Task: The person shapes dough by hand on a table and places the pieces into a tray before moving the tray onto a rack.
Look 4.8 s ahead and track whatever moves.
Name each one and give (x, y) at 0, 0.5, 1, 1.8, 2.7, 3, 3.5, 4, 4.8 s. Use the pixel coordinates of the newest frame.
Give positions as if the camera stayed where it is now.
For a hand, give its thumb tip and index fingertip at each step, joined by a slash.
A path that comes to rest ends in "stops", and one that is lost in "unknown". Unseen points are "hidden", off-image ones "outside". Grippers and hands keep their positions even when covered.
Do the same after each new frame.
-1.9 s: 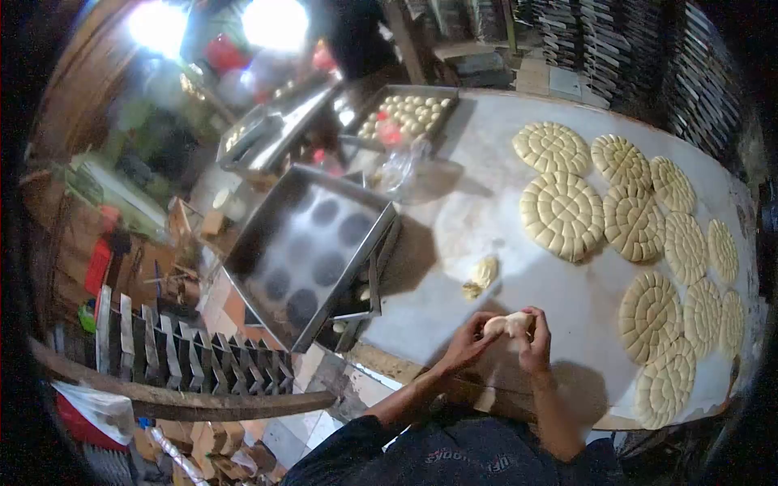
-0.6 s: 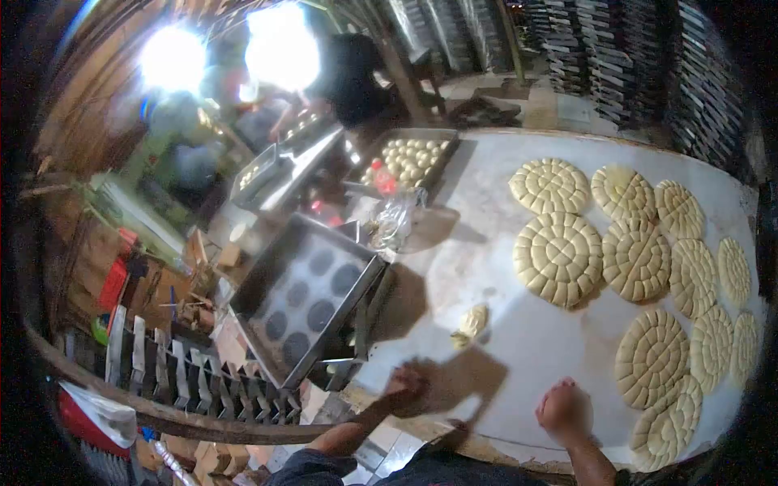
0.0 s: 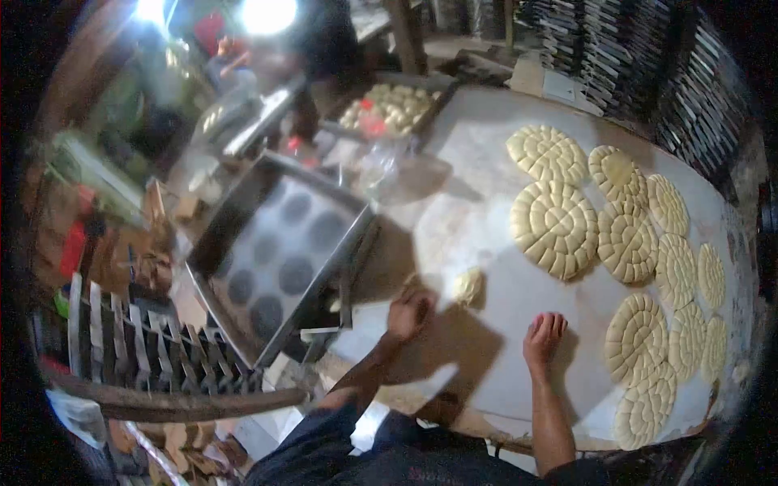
pale dough ball: hidden (324, 386) (260, 336) hidden (257, 340) stops
pale dough ball: hidden (488, 362) (273, 320) stops
pale dough ball: hidden hidden hidden hidden (468, 350) (538, 390) hidden hidden (497, 347)
left hand: (425, 306)/(425, 298) (309, 389)/(311, 362) (257, 342)/(244, 302) (530, 225)/(512, 224) (431, 345)/(439, 344) (395, 344)/(394, 337) (430, 369)/(432, 356) (410, 345)/(410, 325) (305, 384)/(307, 360)
right hand: (532, 323)/(538, 321) (470, 357)/(472, 357) (287, 342)/(285, 329) (553, 367)/(559, 369) (462, 358)/(481, 356) (538, 392)/(547, 388) (517, 387)/(521, 382) (530, 361)/(533, 358) (493, 336)/(490, 340)

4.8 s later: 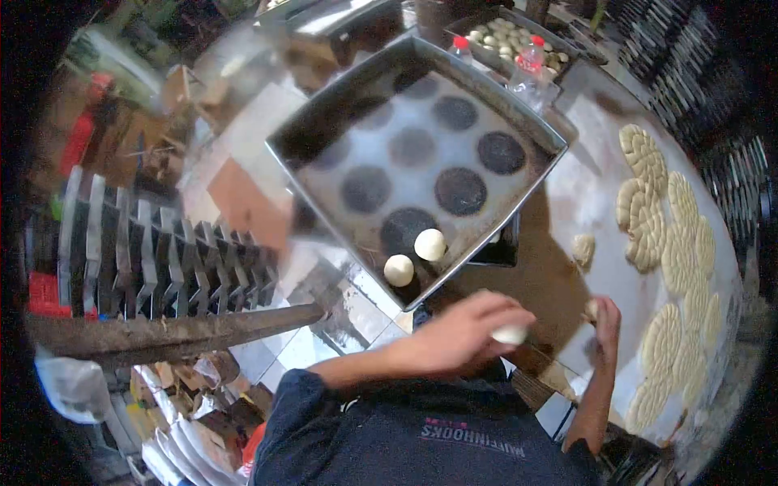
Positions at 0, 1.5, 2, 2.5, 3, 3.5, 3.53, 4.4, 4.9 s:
pale dough ball: (509, 333) (369, 235) stops
pale dough ball: (591, 311) (406, 217) stops
pale dough ball: hidden hidden (528, 290) (514, 278) hidden hidden hidden (510, 329) (349, 206)
pale dough ball: hidden hidden (597, 293) (571, 310) hidden hidden hidden (605, 324) (380, 190)
left hand: (498, 335)/(521, 308) (638, 252)/(626, 244) (540, 292)/(531, 277) (520, 272)/(524, 271) (539, 269)/(536, 260) (543, 266)/(544, 256) (548, 274)/(550, 263) (495, 329)/(513, 304) (351, 220)/(347, 185)
right hand: (601, 301)/(595, 304) (622, 339)/(626, 338) (584, 305)/(603, 291) (588, 311)/(592, 310) (619, 330)/(623, 330) (619, 317)/(621, 316) (615, 321)/(617, 321) (606, 310)/(600, 310) (421, 197)/(415, 178)

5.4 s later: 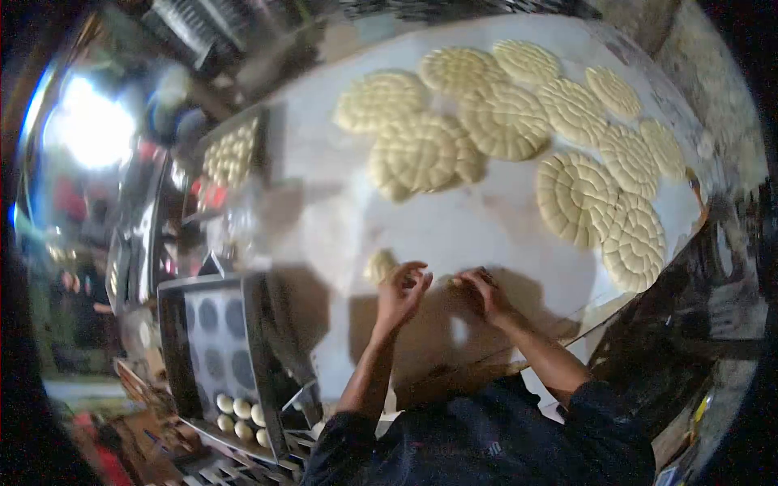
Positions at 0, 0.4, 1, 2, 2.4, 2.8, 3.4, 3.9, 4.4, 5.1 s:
pale dough ball: hidden (452, 169) (393, 334) hidden hidden hidden hidden (212, 416) stops
pale dough ball: (457, 282) (514, 273) (509, 263) hidden hidden (467, 273) (247, 397) (212, 399) stops
left hand: (430, 276)/(423, 268) (471, 163)/(457, 165) (389, 336)/(385, 325) (396, 357)/(387, 344) (377, 339)/(371, 332) (377, 326)/(374, 317) (215, 417)/(202, 405) outside/(217, 483) (247, 479)/(240, 478) (389, 177)/(370, 181)
right hand: (465, 289)/(461, 272) (520, 273)/(518, 269) (502, 267)/(505, 253) (492, 314)/(492, 307) (479, 293)/(480, 287) (456, 274)/(457, 270) (240, 407)/(225, 393) (189, 408)/(180, 405) (183, 417)/(185, 410) (562, 423)/(567, 424)

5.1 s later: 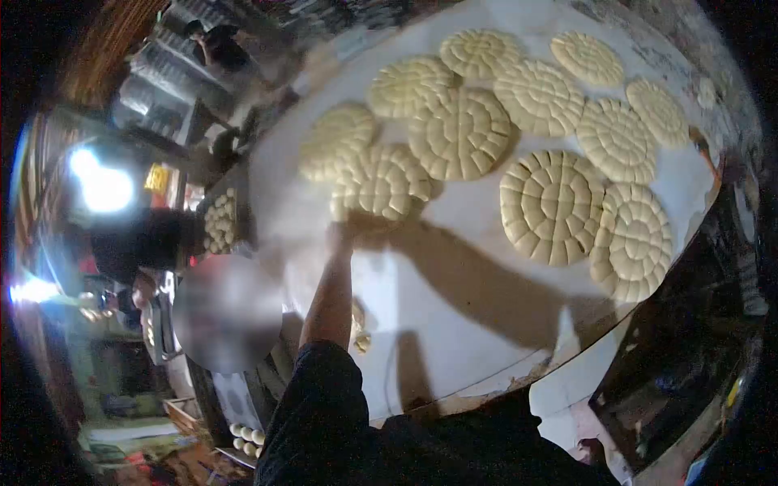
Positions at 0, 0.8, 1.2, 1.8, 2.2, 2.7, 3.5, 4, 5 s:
pale dough ball: hidden (364, 420) (336, 427) hidden hidden hidden hidden hidden hidden
pale dough ball: hidden hidden (405, 387) hidden hidden hidden (237, 415) (256, 372) (236, 421)
left hand: (357, 217)/(342, 223) (371, 408)/(357, 396) (338, 416)/(329, 411) (388, 377)/(377, 366) (345, 356)/(332, 351) (347, 347)/(342, 343) (225, 437)/(221, 430) (208, 478)/(194, 467) (338, 215)/(339, 214)
right hand: (580, 427)/(586, 427) (479, 404)/(478, 394) (387, 399)/(396, 388) (438, 353)/(440, 346) (427, 316)/(432, 313) (419, 292)/(420, 287) (214, 449)/(207, 440) (222, 413)/(220, 410) (531, 313)/(535, 307)

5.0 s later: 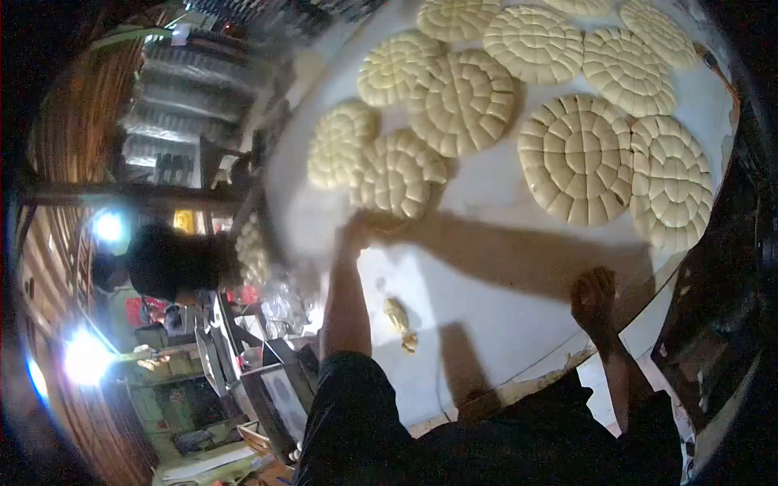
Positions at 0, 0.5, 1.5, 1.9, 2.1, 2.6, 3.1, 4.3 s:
pale dough ball: hidden (514, 325) hidden hidden hidden (502, 300) (313, 417) hidden
left hand: (361, 217)/(363, 215) (387, 363)/(397, 351) (430, 356)/(422, 349) (404, 348)/(401, 344) (426, 367)/(414, 358) (433, 375)/(432, 366) (289, 444)/(279, 437) (387, 192)/(380, 199)
right hand: (578, 282)/(582, 275) (498, 337)/(506, 337) (493, 315)/(494, 308) (494, 288)/(493, 280) (507, 306)/(506, 302) (483, 310)/(483, 305) (299, 435)/(295, 427) (568, 267)/(570, 263)

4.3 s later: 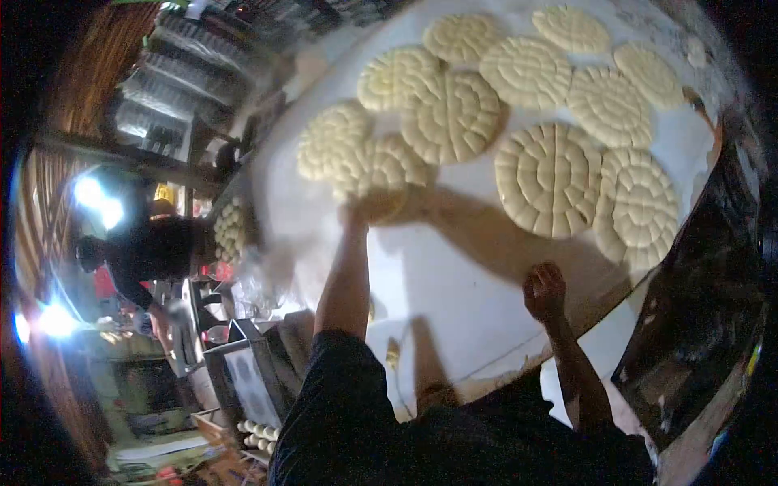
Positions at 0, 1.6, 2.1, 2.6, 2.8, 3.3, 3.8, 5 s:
pale dough ball: hidden hidden hidden hidden hidden (381, 388) (387, 404) hidden
left hand: (368, 192)/(361, 197) (361, 380)/(358, 374) (368, 360)/(368, 353) (363, 354)/(362, 349) (339, 327)/(336, 326) (360, 392)/(368, 384) (381, 406)/(383, 395) (374, 348)/(371, 345)
right hand: (529, 275)/(531, 272) (483, 326)/(496, 316) (478, 319)/(478, 314) (473, 284)/(470, 278) (438, 253)/(439, 251) (374, 379)/(379, 378) (374, 396)/(384, 394) (466, 312)/(468, 307)

